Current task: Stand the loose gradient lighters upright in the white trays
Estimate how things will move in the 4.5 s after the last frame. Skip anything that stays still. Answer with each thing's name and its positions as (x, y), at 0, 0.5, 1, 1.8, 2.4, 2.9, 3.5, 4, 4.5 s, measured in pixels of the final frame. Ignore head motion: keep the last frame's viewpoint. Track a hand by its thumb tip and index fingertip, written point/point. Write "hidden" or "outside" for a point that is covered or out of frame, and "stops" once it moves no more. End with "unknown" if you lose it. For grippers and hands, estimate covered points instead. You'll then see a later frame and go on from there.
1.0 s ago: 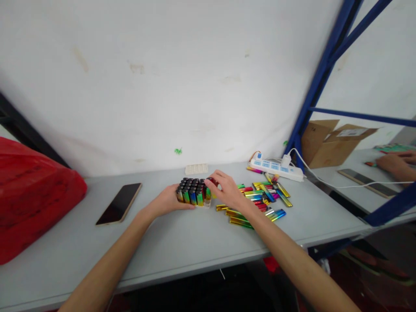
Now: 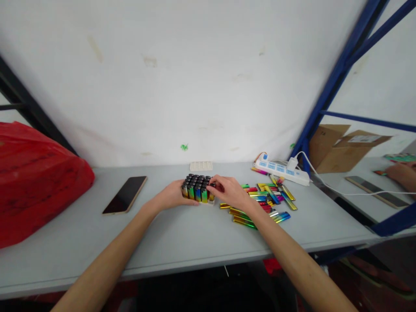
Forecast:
silver-gold gradient lighter: hidden hidden hidden (228, 189) (221, 166) (228, 173) (224, 176) (222, 181) (216, 184)
right hand: (208, 189)/(209, 187) (208, 188)/(208, 187) (210, 183)/(209, 182) (225, 193)/(225, 189) (227, 165)/(227, 166) (223, 167)/(224, 166) (218, 170)/(224, 183) (216, 175)/(223, 186) (211, 180)/(210, 182)

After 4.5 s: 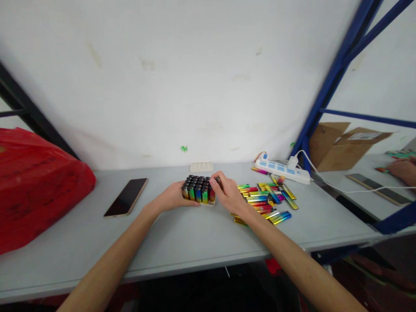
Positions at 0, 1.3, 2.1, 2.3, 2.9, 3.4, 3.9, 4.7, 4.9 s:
white tray full of lighters: (199, 194) (198, 195) (200, 195) (200, 193) (205, 177) (209, 175) stops
white slotted tray: (202, 166) (202, 166) (202, 166) (200, 167) (224, 177) (209, 200) (218, 199) (221, 196) (220, 197)
silver-gold gradient lighter: (216, 185) (211, 195) (211, 197) (211, 197) hidden hidden hidden hidden hidden
green-gold gradient lighter: hidden hidden hidden hidden (240, 187) (237, 186) (235, 186) (223, 170) (224, 171)
left hand: (199, 206)/(198, 189) (199, 206)/(198, 189) (199, 205)/(197, 190) (199, 205)/(196, 190) (207, 187)/(198, 180) (199, 189)/(191, 178) (205, 215)/(203, 197) (211, 209)/(208, 194) (210, 209)/(207, 195)
right hand: (211, 181)/(210, 183) (206, 198)/(208, 194) (210, 170)/(209, 171) (209, 171)/(208, 169) (238, 182)/(241, 183) (228, 196)/(227, 197) (236, 186)/(235, 186) (222, 161)/(219, 167) (221, 166)/(219, 172)

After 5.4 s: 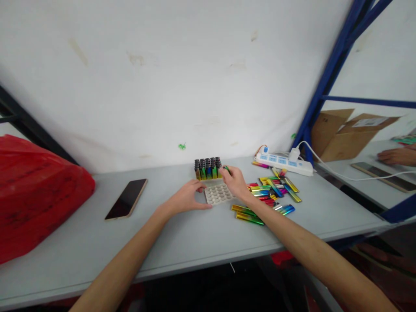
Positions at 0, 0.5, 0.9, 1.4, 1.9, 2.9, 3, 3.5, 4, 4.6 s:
green-gold gradient lighter: (226, 172) (224, 175) (212, 179) (208, 185) stops
pink-gold gradient lighter: (261, 165) (261, 165) (261, 165) (261, 165) (259, 165) (256, 165) (256, 165) (239, 160) (234, 162) (228, 174)
right hand: (219, 168)/(225, 178) (218, 171)/(224, 181) (209, 178)/(215, 183) (207, 184)/(211, 185) (243, 164)/(243, 164) unknown

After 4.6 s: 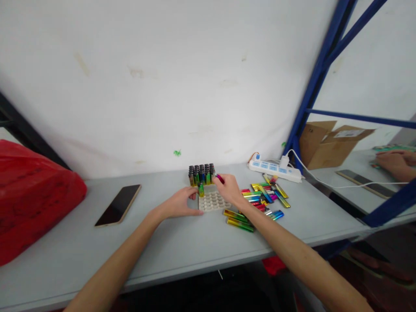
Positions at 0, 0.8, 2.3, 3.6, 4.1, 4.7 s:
pink-gold gradient lighter: (220, 180) (202, 193) (197, 191) stops
red-gold gradient lighter: (267, 180) (267, 180) (257, 177) (217, 178) (214, 180) (201, 194)
left hand: (202, 214)/(201, 197) (204, 214)/(200, 199) (199, 211)/(192, 200) (199, 211)/(192, 200) (200, 211)/(193, 201) (203, 212)/(196, 201)
right hand: (212, 177)/(219, 186) (201, 192)/(206, 194) (258, 174)/(257, 173) (208, 174)/(217, 185) (207, 177)/(213, 185) (199, 194)/(205, 196)

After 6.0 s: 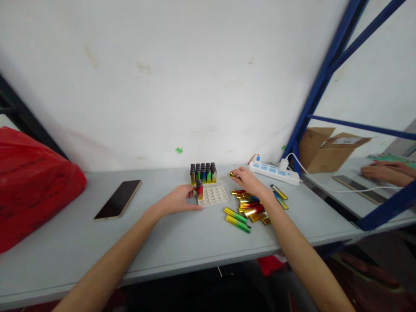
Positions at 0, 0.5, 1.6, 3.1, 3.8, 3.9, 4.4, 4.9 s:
green-gold gradient lighter: (234, 175) (231, 175) (227, 179) (201, 195) stops
silver-gold gradient lighter: (250, 184) (250, 184) (250, 184) (250, 184) (231, 174) (227, 175) (223, 182) (218, 182)
right hand: (233, 179)/(230, 177) (221, 177)/(224, 177) (219, 176)/(227, 186) (209, 186)/(212, 188) (228, 175)/(228, 174) (223, 174)/(223, 175) (215, 178)/(225, 189) (212, 180)/(217, 188)

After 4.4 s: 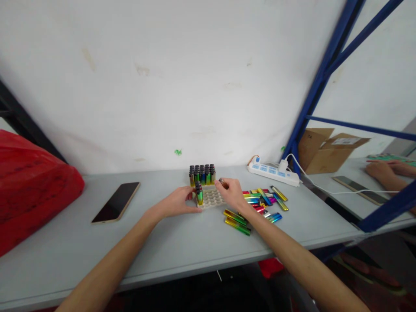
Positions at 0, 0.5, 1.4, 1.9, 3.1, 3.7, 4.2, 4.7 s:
silver-gold gradient lighter: (222, 184) (216, 184) (201, 200) stops
red-gold gradient lighter: hidden hidden (240, 193) (234, 192) (218, 178) (223, 183) (222, 185) (212, 190)
right hand: (214, 180)/(224, 191) (210, 182)/(216, 190) (198, 201)/(204, 202) (228, 183)/(227, 184) (217, 178)/(220, 174) (214, 178)/(217, 183) (214, 183)/(221, 192) (208, 186)/(213, 192)

